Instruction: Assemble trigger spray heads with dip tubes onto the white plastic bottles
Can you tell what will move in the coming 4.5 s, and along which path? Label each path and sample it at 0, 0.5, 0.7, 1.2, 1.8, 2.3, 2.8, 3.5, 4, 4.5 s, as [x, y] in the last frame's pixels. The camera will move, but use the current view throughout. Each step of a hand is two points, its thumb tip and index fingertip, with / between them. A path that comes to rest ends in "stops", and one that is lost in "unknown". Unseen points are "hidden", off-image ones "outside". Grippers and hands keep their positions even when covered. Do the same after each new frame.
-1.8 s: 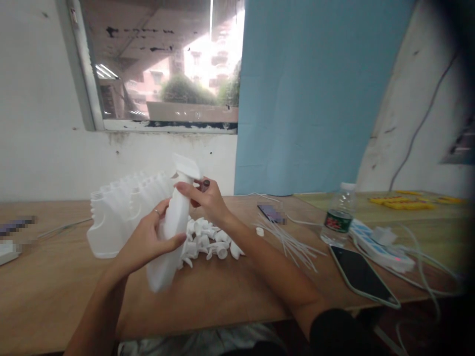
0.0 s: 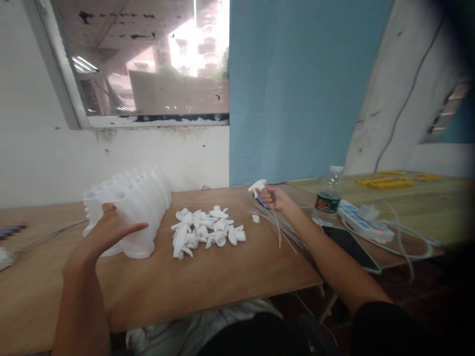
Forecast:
white trigger spray head: [258, 187] [259, 186] [261, 183] [259, 190] [258, 176] [195, 256] [193, 263] [197, 269] [201, 276] [197, 278]
small dark-handled metal tool: [266, 204] hidden hidden hidden hidden [240, 256] [235, 257] [233, 268] [240, 278] [232, 262]
right hand: [262, 187]/[261, 190] [264, 184]/[265, 191] [265, 183]/[267, 193] [259, 191]/[260, 197] [259, 182]/[257, 182] [228, 261]/[213, 230] [229, 257]/[224, 261] [224, 264]/[226, 272] [224, 273]/[234, 288] [223, 254]/[228, 264]

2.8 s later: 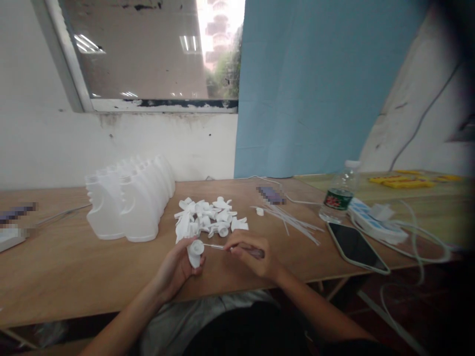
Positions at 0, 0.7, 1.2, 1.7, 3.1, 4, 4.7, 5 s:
white trigger spray head: [195, 252] [199, 258] [203, 264] [198, 266] [194, 254] [204, 265] stops
small dark-handled metal tool: [239, 249] [236, 259] [243, 269] [234, 253] [285, 233] [281, 220] [280, 218] [277, 207]
left hand: [198, 238]/[199, 242] [201, 242]/[197, 244] [210, 250]/[206, 248] [203, 241]/[204, 248] [198, 258]/[192, 232] [205, 265]/[208, 248] stops
right hand: [233, 249]/[227, 252] [227, 255]/[228, 263] [227, 264]/[236, 279] [226, 245]/[230, 255] [276, 225]/[268, 219] [274, 218]/[270, 215] [272, 217]/[270, 218] [269, 208]/[272, 216]

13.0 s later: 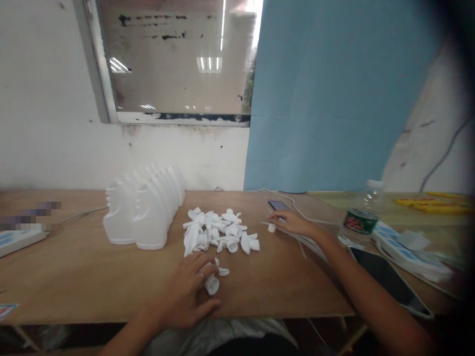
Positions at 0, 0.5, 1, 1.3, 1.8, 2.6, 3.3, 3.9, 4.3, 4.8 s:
white trigger spray head: [213, 276] [214, 275] [214, 270] [218, 272] [221, 277] [219, 277] [222, 277] [220, 278] [227, 276] [226, 276]
left hand: [213, 301]/[221, 271] [213, 294]/[223, 271] [213, 280]/[217, 263] [213, 285]/[223, 260] [220, 288]/[225, 262] [220, 287]/[224, 268] [214, 287]/[222, 271] [213, 286]/[224, 268] [215, 288]/[220, 271] [215, 286]/[218, 270]
right hand: [272, 222]/[269, 220] [270, 226]/[269, 227] [270, 218]/[271, 221] [270, 211]/[271, 215] [232, 269]/[224, 269] [228, 281]/[222, 273] [224, 285]/[219, 270] [226, 285]/[215, 270] [264, 239]/[258, 235] unknown

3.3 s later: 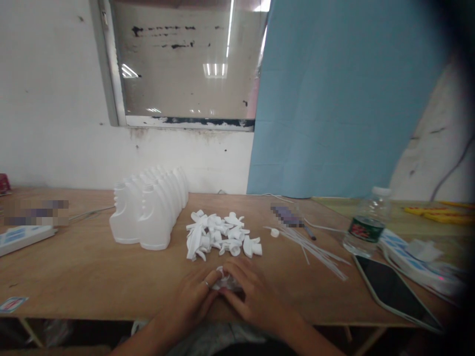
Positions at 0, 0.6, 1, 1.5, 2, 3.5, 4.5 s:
translucent dip tube: hidden hidden hidden hidden [301, 243] [236, 218] [221, 222]
left hand: [216, 290]/[225, 274] [216, 289]/[226, 271] [217, 291]/[222, 275] [217, 290]/[220, 273] [216, 290]/[222, 269] [222, 293]/[224, 282] [220, 292]/[227, 287]
right hand: [227, 289]/[222, 273] [228, 289]/[217, 273] [267, 244]/[261, 239] unknown

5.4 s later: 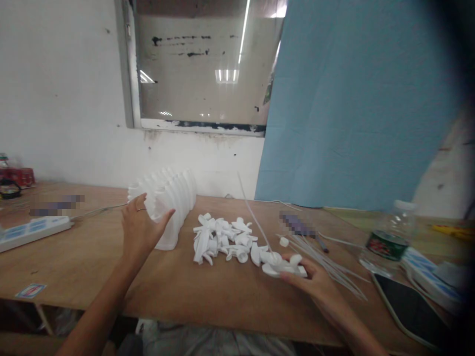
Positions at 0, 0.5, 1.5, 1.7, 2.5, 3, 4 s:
white plastic bottle: [163, 222] [169, 227] [195, 255] [206, 269] [205, 274] stops
white trigger spray head: [283, 266] [324, 256] [315, 264] [286, 270] [268, 275] stops
translucent dip tube: [253, 214] [282, 251] [274, 264] [264, 273] hidden hidden hidden
left hand: [171, 209]/[147, 193] [178, 230]/[169, 204] [201, 273]/[216, 247] [211, 290]/[231, 261] [220, 293]/[232, 265] [218, 294]/[231, 267] [219, 297]/[232, 268]
right hand: [281, 269]/[280, 259] [319, 259]/[317, 249] [305, 267]/[304, 253] [279, 273]/[276, 257] [260, 283]/[259, 263] [259, 281]/[259, 257] [259, 287]/[257, 265]

